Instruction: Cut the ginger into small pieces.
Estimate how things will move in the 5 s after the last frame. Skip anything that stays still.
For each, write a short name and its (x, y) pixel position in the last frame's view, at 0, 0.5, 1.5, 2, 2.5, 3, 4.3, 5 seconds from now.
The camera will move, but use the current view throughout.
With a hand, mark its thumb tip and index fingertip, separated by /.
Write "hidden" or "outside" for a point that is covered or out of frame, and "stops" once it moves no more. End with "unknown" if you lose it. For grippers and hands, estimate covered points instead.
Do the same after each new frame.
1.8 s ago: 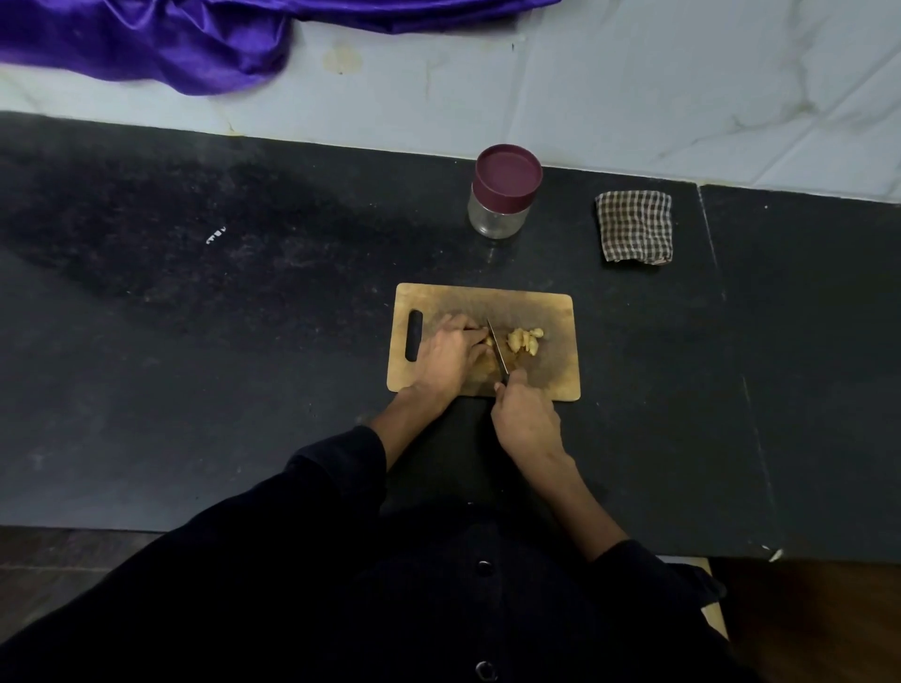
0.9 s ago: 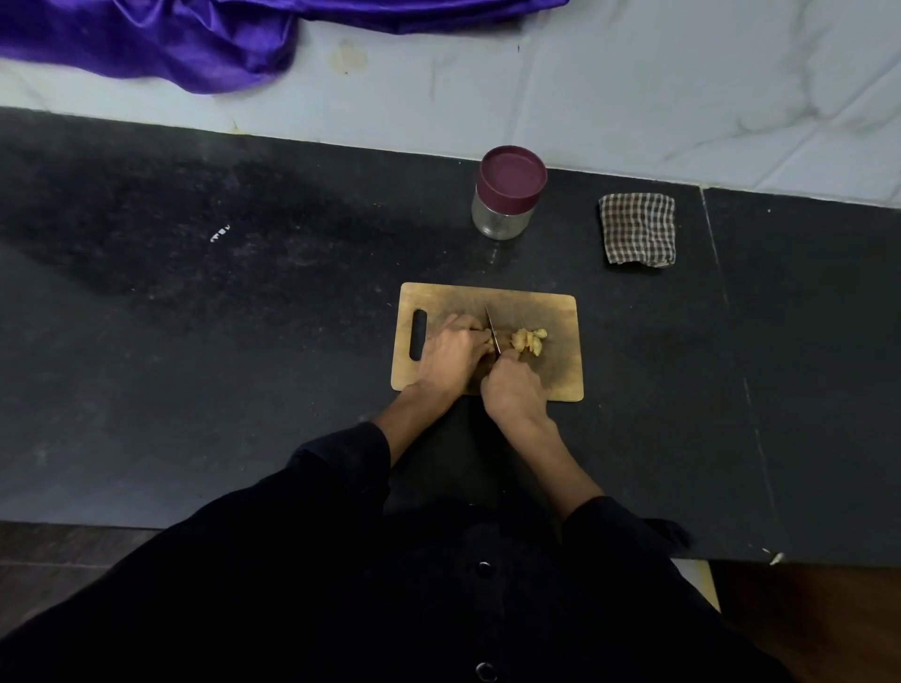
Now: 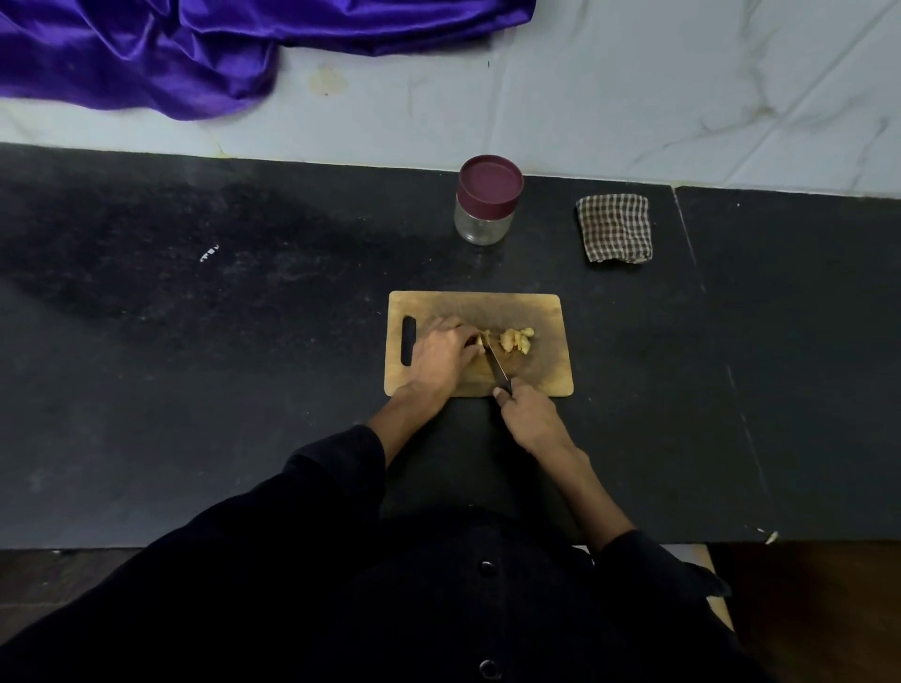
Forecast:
small black-handled knife: (497, 366) (501, 370) (501, 366) (499, 367) (495, 364) (490, 358) (481, 350) (491, 362)
right hand: (495, 386)/(500, 398) (497, 387)/(499, 399) (499, 389)/(499, 405) (493, 383)/(497, 397) (493, 383)/(497, 395) (487, 379)/(490, 394) (480, 378)/(485, 386) (491, 387)/(497, 394)

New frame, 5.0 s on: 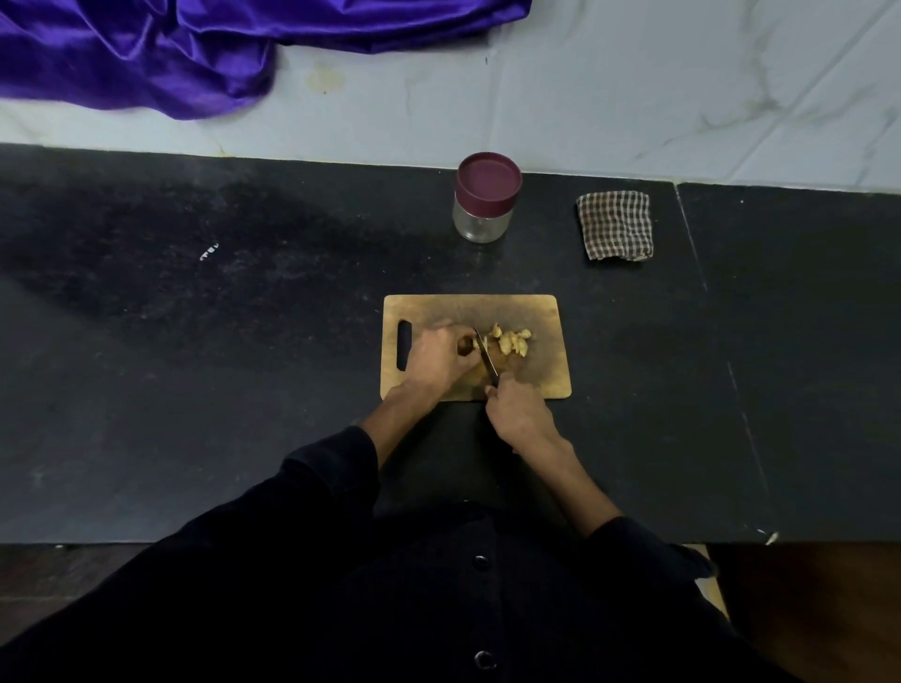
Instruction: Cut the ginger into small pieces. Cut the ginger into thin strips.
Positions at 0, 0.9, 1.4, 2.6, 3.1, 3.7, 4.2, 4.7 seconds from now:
small black-handled knife: (489, 360) (528, 356) (508, 371) (508, 356) (484, 348) (494, 359) (513, 351) (550, 366)
pile of ginger slices: (512, 341) (512, 341) (512, 341) (488, 338) (455, 328) stops
ginger slice: hidden hidden hidden hidden (476, 330) (478, 335) (462, 342) (507, 347)
left hand: (474, 351)/(474, 339) (479, 354)/(476, 334) (466, 341)/(483, 316) (451, 381)/(475, 353) (423, 377)/(444, 353) (473, 338)/(466, 333) (460, 346)/(461, 341) (502, 341)/(506, 337)
right hand: (488, 386)/(495, 393) (524, 381)/(522, 397) (510, 391)/(513, 410) (503, 386)/(505, 365) (484, 375)/(485, 352) (500, 382)/(491, 355) (526, 380)/(514, 360) (560, 398)/(552, 378)

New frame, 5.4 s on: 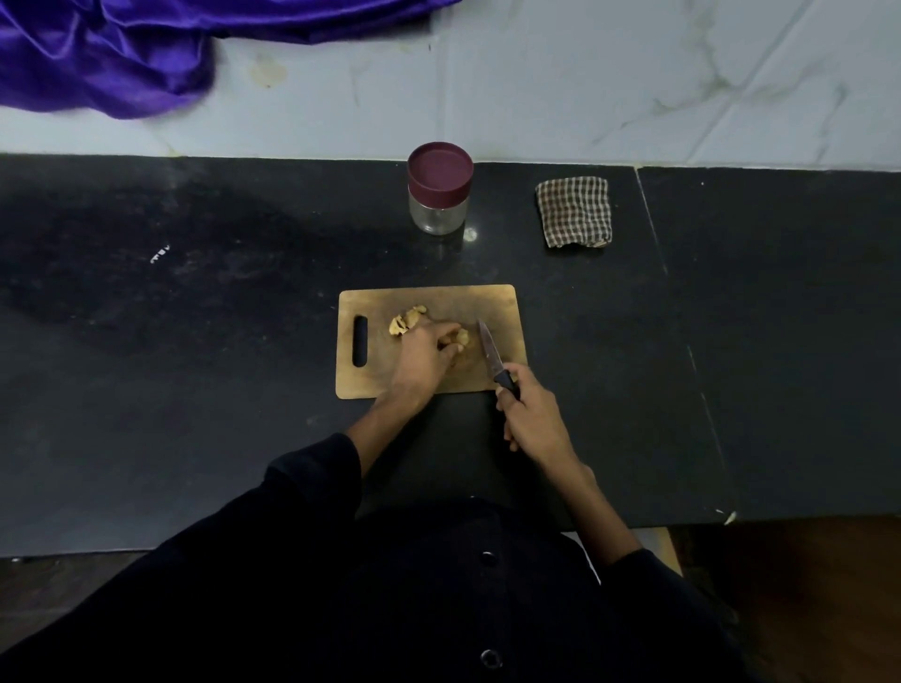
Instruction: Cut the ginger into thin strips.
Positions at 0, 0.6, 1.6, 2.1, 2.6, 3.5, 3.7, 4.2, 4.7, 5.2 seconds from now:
small black-handled knife: (494, 358) (490, 358) (477, 358) (497, 362) (476, 360) (486, 361) (488, 358) (471, 357) (480, 361) (474, 364)
right hand: (505, 387)/(496, 367) (491, 385)/(487, 376) (481, 397)/(485, 397) (489, 389)/(497, 393) (475, 387)/(480, 394) (481, 388)/(491, 390) (483, 386)/(491, 392) (471, 391)/(478, 396) stops

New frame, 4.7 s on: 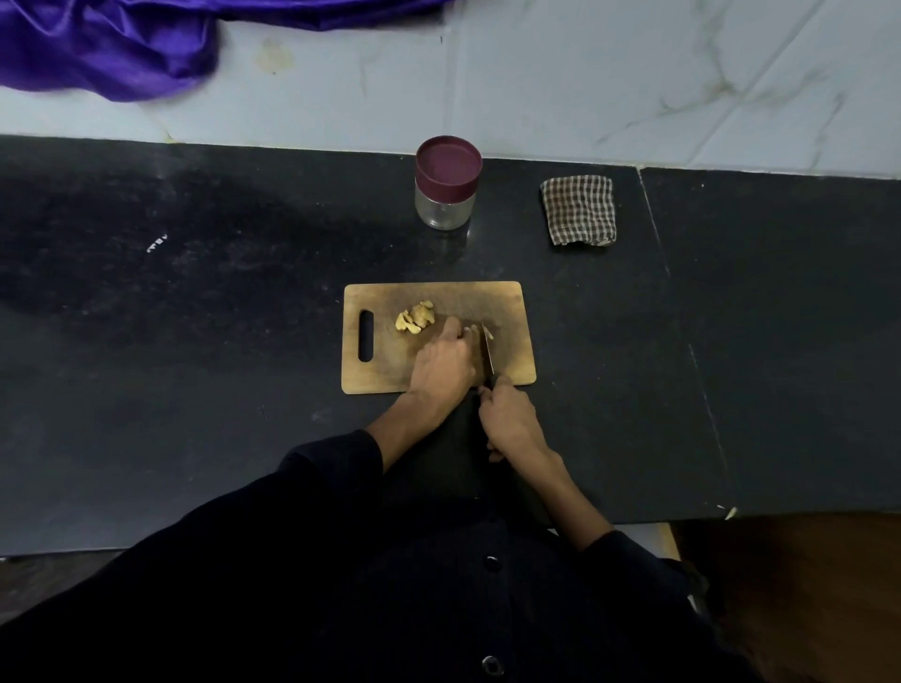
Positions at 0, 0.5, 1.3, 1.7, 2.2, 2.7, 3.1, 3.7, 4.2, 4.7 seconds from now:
small black-handled knife: (487, 358) (481, 360) (492, 358) (502, 361) (495, 352) (480, 333) (482, 334) (484, 334) (494, 342) (484, 358)
ginger slice: hidden hidden hidden hidden hidden (402, 329) (402, 335) (400, 327) (458, 339) (457, 335)
left hand: (462, 351)/(466, 333) (447, 347)/(456, 327) (448, 344)/(458, 325) (461, 349)/(486, 319) (439, 343)/(444, 323) (415, 331)/(400, 318) (401, 327)/(398, 322) (391, 312)/(397, 312) (460, 328)/(459, 320) (452, 339)/(460, 328)
right hand: (485, 387)/(491, 392) (482, 388)/(489, 395) (494, 383)/(507, 374) (505, 387)/(519, 384) (501, 376)/(503, 378) (487, 356)/(485, 368) (486, 357)/(487, 371) (488, 358)/(486, 366) (500, 369)/(495, 375) (485, 385)/(484, 389)

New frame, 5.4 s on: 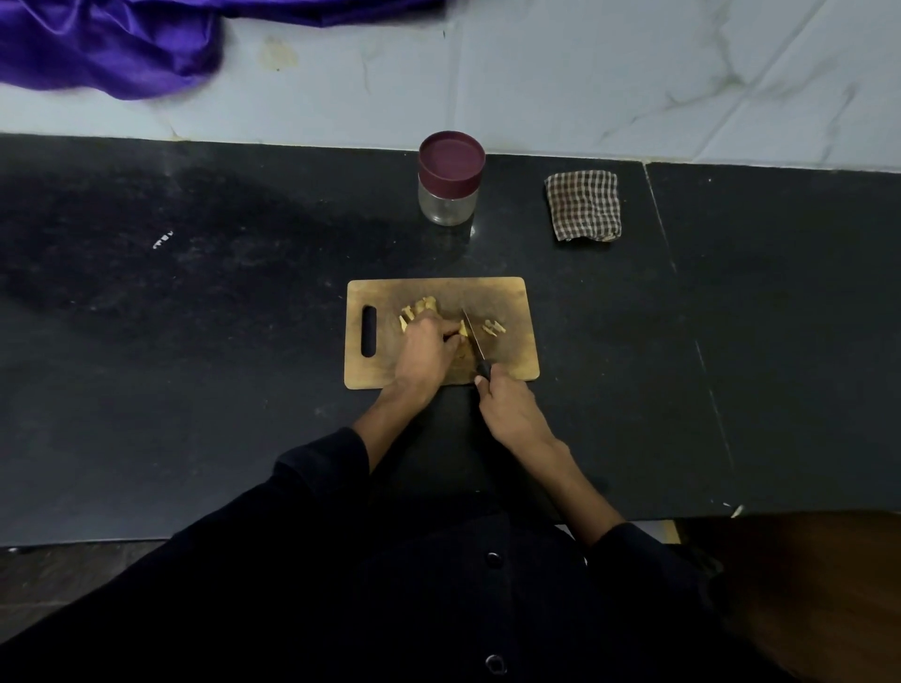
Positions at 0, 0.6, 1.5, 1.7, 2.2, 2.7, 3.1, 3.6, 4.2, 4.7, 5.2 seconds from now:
small black-handled knife: (476, 345) (477, 363) (501, 345) (482, 348) (472, 342) (470, 347) (483, 361) (478, 356) (483, 361) (491, 355) (490, 356)
left hand: (457, 334)/(463, 332) (457, 333)/(460, 331) (457, 334)/(459, 333) (455, 334)/(459, 331) (454, 334)/(458, 330) (453, 337)/(456, 330) (457, 335)/(461, 326) (464, 337)/(464, 332) (465, 336)/(465, 332) (468, 342)/(473, 333) (436, 347)/(443, 333)

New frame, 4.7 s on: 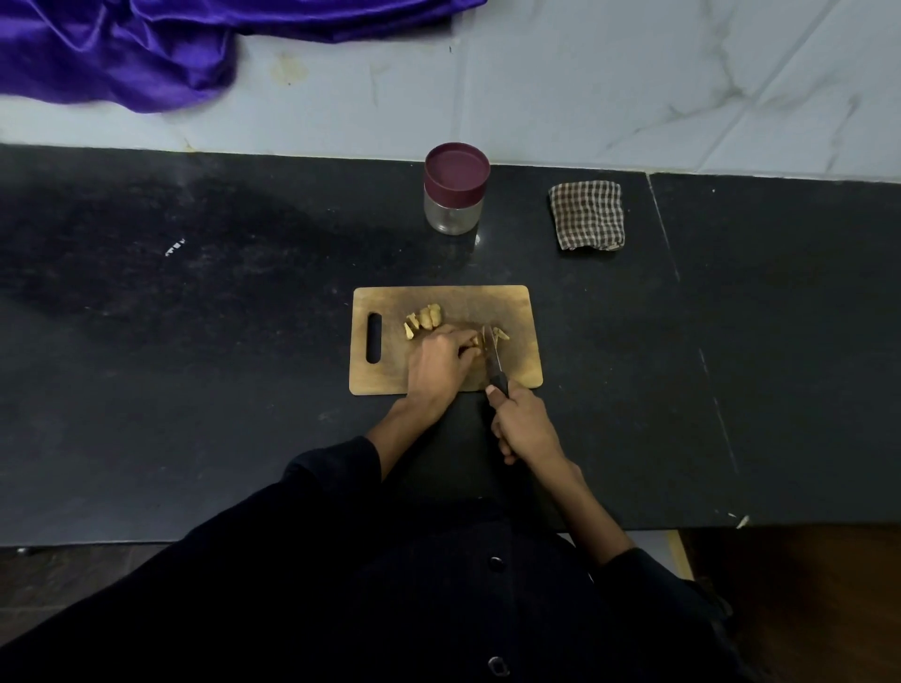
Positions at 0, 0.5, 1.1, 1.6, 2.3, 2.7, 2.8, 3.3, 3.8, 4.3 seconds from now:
ginger slice: (408, 331) (408, 331) (409, 331) (410, 329) (463, 345) (473, 348) stops
left hand: (472, 350)/(477, 341) (440, 354)/(447, 340) (406, 347)/(408, 334) (412, 334)/(399, 319) (460, 344)/(462, 341) (462, 353)/(464, 339) (463, 353)/(467, 343) (466, 349)/(468, 329) (467, 348)/(476, 330) (466, 348)/(471, 337)
right hand: (490, 387)/(489, 400) (492, 390)/(496, 400) (492, 388)/(501, 387) (490, 392)/(500, 388) (493, 390)/(501, 383) (489, 386)/(495, 384) stops

